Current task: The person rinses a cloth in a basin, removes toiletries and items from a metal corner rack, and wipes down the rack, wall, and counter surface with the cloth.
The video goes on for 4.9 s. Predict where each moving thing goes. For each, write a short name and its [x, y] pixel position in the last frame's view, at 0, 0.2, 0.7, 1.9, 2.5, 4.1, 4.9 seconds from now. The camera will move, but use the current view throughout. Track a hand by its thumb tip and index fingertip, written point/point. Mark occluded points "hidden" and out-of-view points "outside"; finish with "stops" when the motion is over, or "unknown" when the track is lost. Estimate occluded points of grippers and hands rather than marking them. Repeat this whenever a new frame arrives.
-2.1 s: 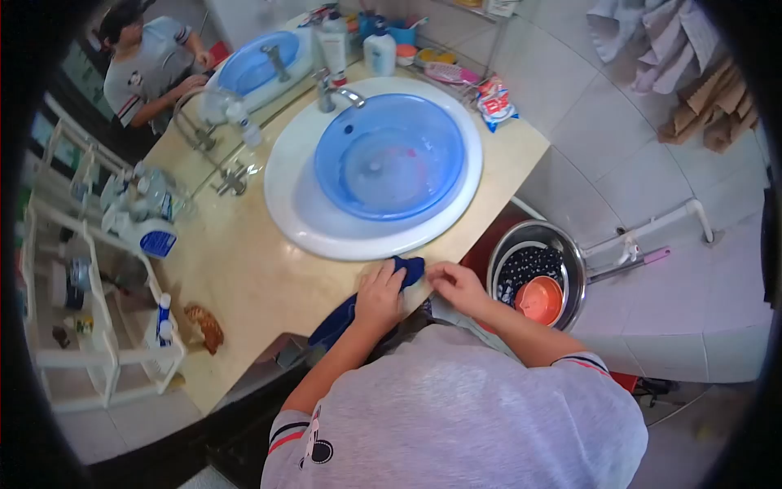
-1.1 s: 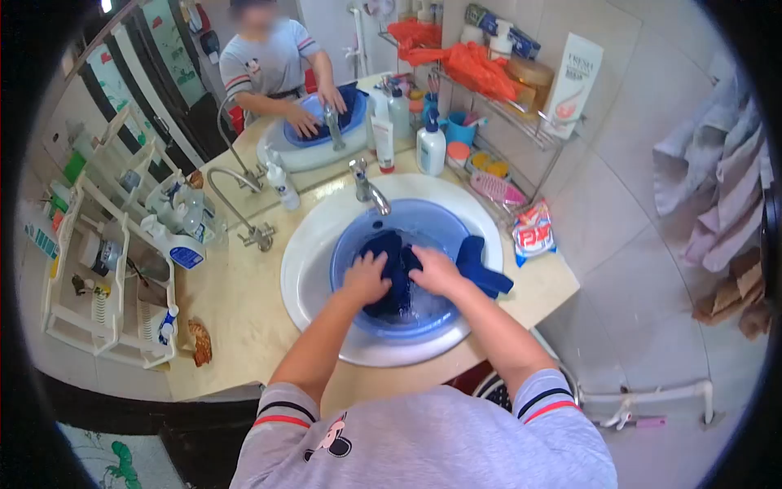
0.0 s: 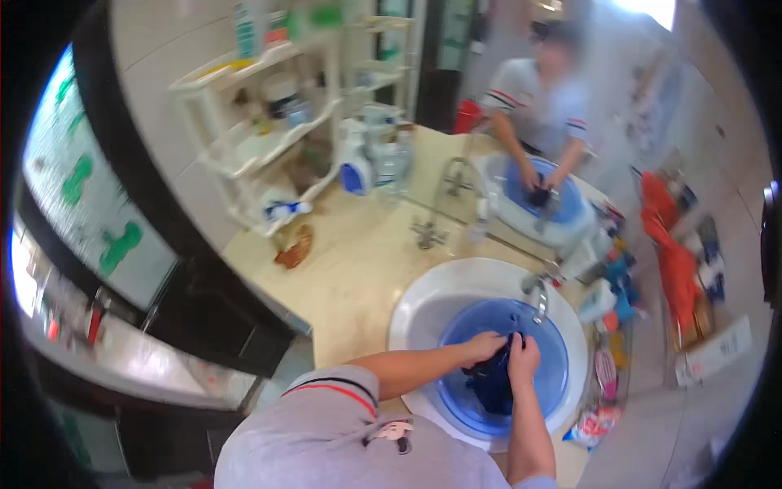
dark blue cloth: [494, 377] [496, 370] [497, 378] [493, 378] [581, 324] [587, 361] [523, 367]
left hand: [506, 341]/[504, 345] [497, 357]/[500, 337] [483, 359]/[481, 354] [458, 374]/[465, 363] [596, 251]/[605, 244] [645, 290]/[643, 276] unknown
right hand: [516, 336]/[518, 341] [515, 352]/[523, 344] [491, 382]/[504, 371] [525, 373]/[524, 370] [666, 328]/[663, 321] [682, 313]/[676, 290] unknown

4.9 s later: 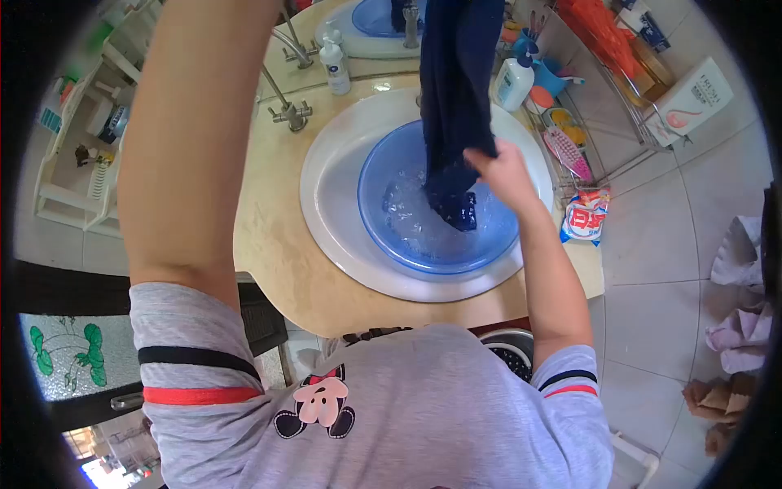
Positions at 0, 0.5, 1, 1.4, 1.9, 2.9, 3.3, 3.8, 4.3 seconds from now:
dark blue cloth: [442, 189] [434, 196] [404, 121] [462, 164] [451, 184] [429, 189] [410, 204] [443, 187] [433, 174]

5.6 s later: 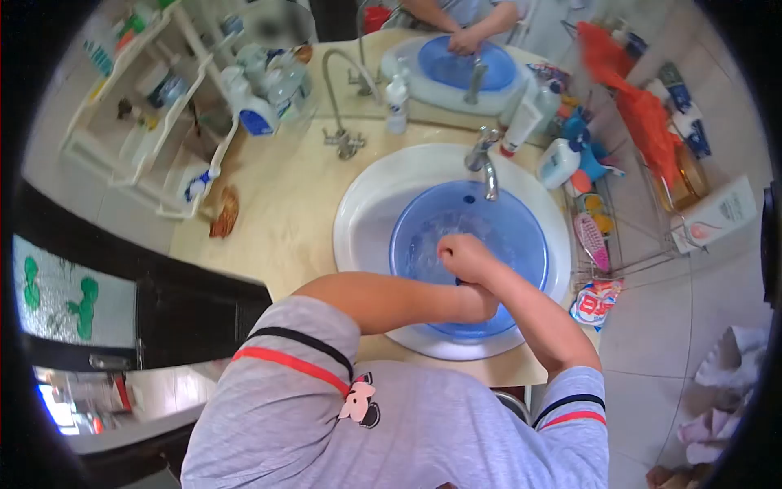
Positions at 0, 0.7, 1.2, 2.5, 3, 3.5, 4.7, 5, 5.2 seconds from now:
dark blue cloth: [461, 281] [467, 266] [318, 255] [305, 240] stops
large red plastic bag: [648, 128] [648, 128] [648, 128] [648, 128] [648, 128] [641, 118] [657, 99] [640, 108] [640, 111]
left hand: [479, 304]/[484, 299] [471, 300]/[476, 299] [349, 233]/[350, 204] [436, 301]/[441, 273] [424, 297]/[433, 274] [392, 286]/[398, 264] unknown
right hand: [443, 252]/[439, 254] [450, 238]/[449, 236] [458, 295]/[465, 266] [486, 298]/[485, 271] [566, 235]/[573, 227] [677, 140]/[677, 139] [701, 92]/[702, 95] [672, 111]/[677, 106] [672, 117]/[672, 105]

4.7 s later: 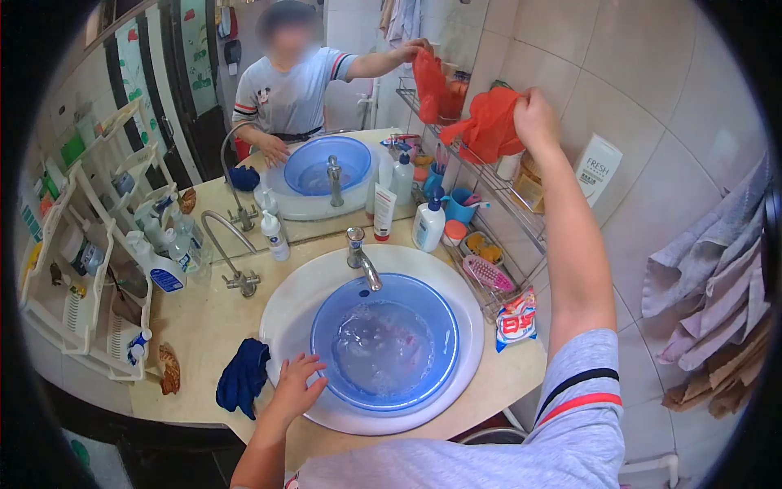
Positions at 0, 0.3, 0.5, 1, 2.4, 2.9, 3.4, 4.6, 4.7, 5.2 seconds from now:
large red plastic bag: [491, 123] [478, 141] [480, 142] [490, 102] [124, 388] [57, 383] [55, 311] [65, 299] stops
small crumpled red plastic bag: hidden hidden hidden hidden [480, 154] [477, 126] [446, 164] [265, 268] [235, 271] [81, 339]
right hand: [521, 96]/[525, 96] [499, 132]/[504, 123] [502, 137]/[500, 124] [522, 79]/[519, 74] [485, 144]/[489, 140] [488, 125]/[489, 114] [471, 167]/[470, 158] [286, 273]/[281, 264] [251, 275]/[248, 265] [93, 335]/[79, 328]

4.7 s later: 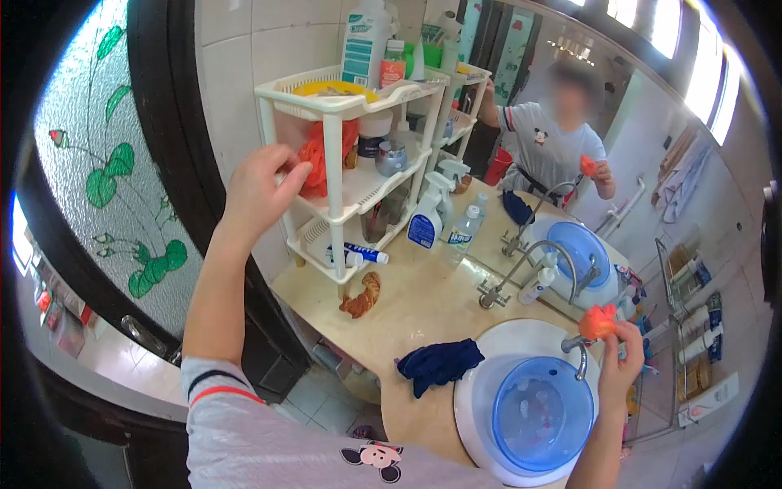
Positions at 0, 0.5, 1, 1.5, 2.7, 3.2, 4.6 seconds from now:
small crumpled red plastic bag: [598, 323] [456, 255] [338, 63] [345, 83] hidden hidden hidden
tall white FRESH bottle: [710, 401] [710, 401] [710, 401] [710, 401] [706, 430] outside outside
amber jar with gold lid: [696, 374] [696, 374] [696, 374] [696, 374] [696, 374] [696, 374] [618, 458]
left hand: [311, 174]/[300, 169] [426, 280]/[450, 241] [328, 73]/[326, 57] [346, 96]/[355, 81] [519, 352]/[525, 343] [513, 379]/[519, 371] [449, 393]/[453, 388]
right hand: [610, 336]/[613, 329] [482, 267]/[489, 253] [542, 316]/[545, 303] [610, 410]/[614, 404] unknown

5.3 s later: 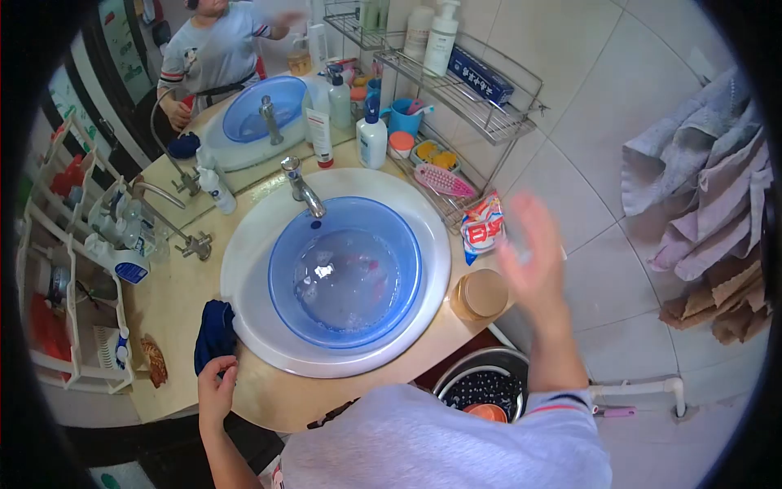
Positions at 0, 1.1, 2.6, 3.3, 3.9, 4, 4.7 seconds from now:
dark blue cloth: [215, 334] [215, 334] [215, 334] [215, 334] [235, 336] [265, 320] [216, 321]
blue toothpaste box: [477, 73] [528, 14] [69, 317] [225, 308] [254, 316] [220, 318] [250, 363]
left hand: [233, 370]/[233, 361] [235, 372]/[233, 363] [58, 314]/[68, 308] [233, 349]/[216, 328] [225, 362]/[207, 347] [239, 352]/[212, 334] [193, 350]/[187, 328]
right hand: [500, 240]/[514, 202] [563, 65]/[566, 54] [330, 359]/[320, 349] [265, 354]/[257, 318] [269, 345]/[261, 313] [259, 357]/[244, 330] [278, 368]/[259, 345]

